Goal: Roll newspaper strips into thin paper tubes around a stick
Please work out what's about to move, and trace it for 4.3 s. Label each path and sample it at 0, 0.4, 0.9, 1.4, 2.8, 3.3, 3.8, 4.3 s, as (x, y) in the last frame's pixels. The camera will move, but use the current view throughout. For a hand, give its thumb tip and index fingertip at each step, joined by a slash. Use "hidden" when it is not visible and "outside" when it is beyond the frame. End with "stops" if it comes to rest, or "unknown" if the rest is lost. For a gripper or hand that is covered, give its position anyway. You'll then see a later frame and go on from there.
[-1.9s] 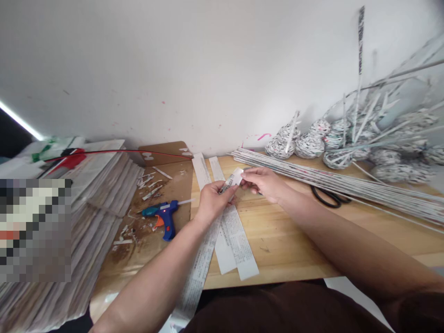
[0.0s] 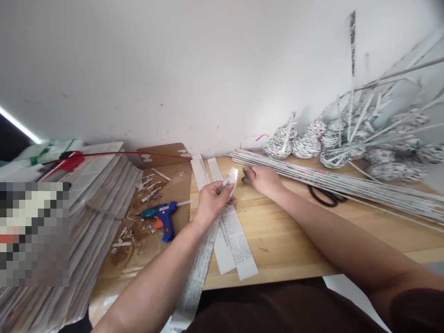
grey cloth: (248, 180) (247, 180) (252, 177) (247, 190) (247, 190) (247, 190) hidden hidden
left hand: (235, 184)/(231, 194) (235, 184)/(232, 194) (235, 185)/(232, 194) (235, 184)/(233, 194) (240, 187)/(238, 192) (244, 191)/(241, 192) (238, 186)/(240, 193) (241, 188)/(242, 198)
right hand: (244, 168)/(248, 177) (248, 168)/(243, 166) (261, 153)/(246, 172) (240, 172)/(239, 176) (235, 175)/(238, 184) (232, 177)/(242, 185) (231, 181)/(234, 189) (231, 181)/(238, 186)

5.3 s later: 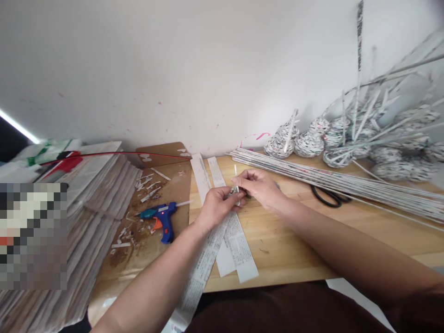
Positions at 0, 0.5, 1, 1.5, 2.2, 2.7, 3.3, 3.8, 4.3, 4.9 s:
newspaper strip / paper tube: (212, 244) (213, 242) (213, 242) (214, 240) (215, 239) (217, 237) (221, 237) (219, 234) stops
left hand: (245, 194)/(245, 199) (247, 196)/(245, 202) (247, 196)/(245, 202) (248, 197)/(246, 202) (247, 197)/(247, 199) (249, 198)/(247, 203) (253, 209)/(252, 214) (248, 200)/(248, 204) (249, 200)/(250, 206) (249, 202)/(250, 208)
right hand: (232, 179)/(238, 184) (233, 178)/(242, 183) (231, 182)/(237, 186) (232, 181)/(237, 187) (233, 183)/(235, 185) (233, 182)/(242, 186) (246, 163)/(244, 169) (235, 183)/(231, 184) (235, 183)/(237, 188) (235, 179)/(242, 184)

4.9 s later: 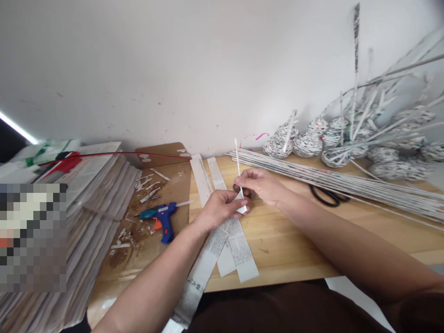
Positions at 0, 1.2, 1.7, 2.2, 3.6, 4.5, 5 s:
newspaper strip / paper tube: (220, 233) (219, 231) (219, 229) (220, 229) (225, 229) (229, 218) (238, 207)
left hand: (250, 201)/(250, 208) (248, 198)/(249, 204) (249, 199)/(249, 205) (249, 199)/(249, 206) (249, 200)/(251, 204) (240, 188)/(243, 191) (249, 197)/(250, 201)
right hand: (235, 179)/(243, 183) (234, 182)/(236, 186) (236, 178)/(241, 182) (237, 179)/(242, 184) (239, 175)/(237, 181) (240, 184)/(240, 186) (250, 159)/(243, 149)

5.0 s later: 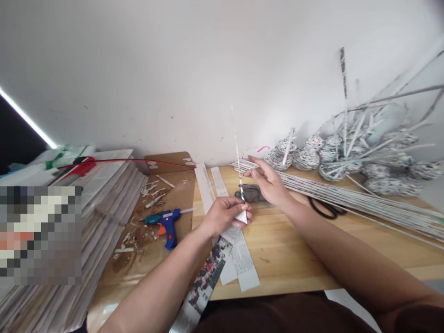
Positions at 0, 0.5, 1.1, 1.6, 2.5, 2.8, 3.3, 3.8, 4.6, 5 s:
newspaper strip / paper tube: (241, 216) (250, 213) (268, 255) (276, 313) outside outside outside outside outside outside
left hand: (251, 205)/(251, 210) (258, 215)/(256, 218) (264, 280)/(264, 292) outside outside outside outside outside outside outside
right hand: (252, 170)/(246, 161) (250, 173)/(239, 178) (294, 199)/(271, 197) (310, 239)/(273, 230) (316, 263)/(279, 247) (333, 260)/(288, 241) (358, 206)/(301, 210) outside outside outside

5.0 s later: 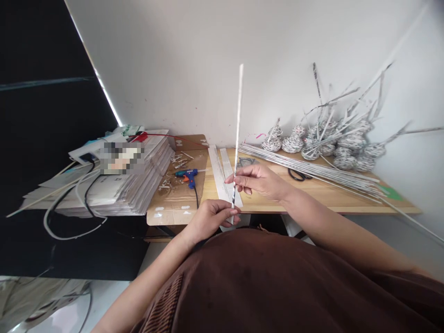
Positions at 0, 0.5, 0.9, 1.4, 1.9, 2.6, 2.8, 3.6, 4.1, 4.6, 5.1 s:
newspaper strip / paper tube: (234, 191) (235, 192) (236, 189) (235, 189) (203, 173) (200, 176) (201, 176) (222, 170) (229, 169) (233, 167) (220, 167)
left hand: (239, 210)/(241, 215) (240, 214)/(243, 217) (238, 212)/(242, 217) (241, 215)/(244, 216) (223, 191)/(226, 195) (220, 187)/(223, 189) (221, 188)/(223, 190) (234, 205)/(236, 208) (235, 209)/(238, 209) (237, 212)/(239, 212) (228, 198)/(231, 203)
right hand: (232, 180)/(227, 183) (232, 173)/(233, 178) (232, 182)/(229, 183) (232, 175)/(229, 181) (224, 205)/(224, 200) (224, 200)/(225, 211) (223, 200)/(224, 206) (223, 182)/(214, 184) (224, 182)/(223, 186) (226, 185)/(227, 187) (251, 167)/(250, 165)

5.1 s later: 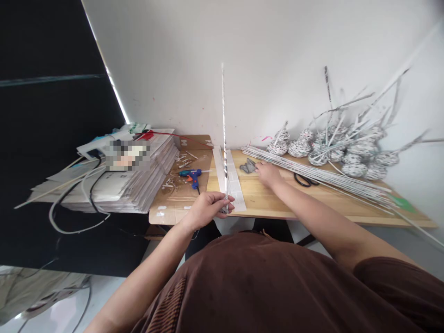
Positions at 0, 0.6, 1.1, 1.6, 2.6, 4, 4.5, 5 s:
newspaper strip / paper tube: (225, 168) (225, 158) (240, 142) (245, 141) (256, 133) (268, 128) (271, 120) (274, 116)
left hand: (233, 200)/(235, 206) (233, 181)/(235, 183) (245, 172)/(247, 176) (249, 172)/(250, 175) (253, 178)/(254, 179) stops
right hand: (256, 169)/(255, 168) (255, 168)/(258, 170) (240, 150)/(234, 156) (242, 150)/(243, 157) (251, 151)/(249, 156) (255, 153)/(254, 156) stops

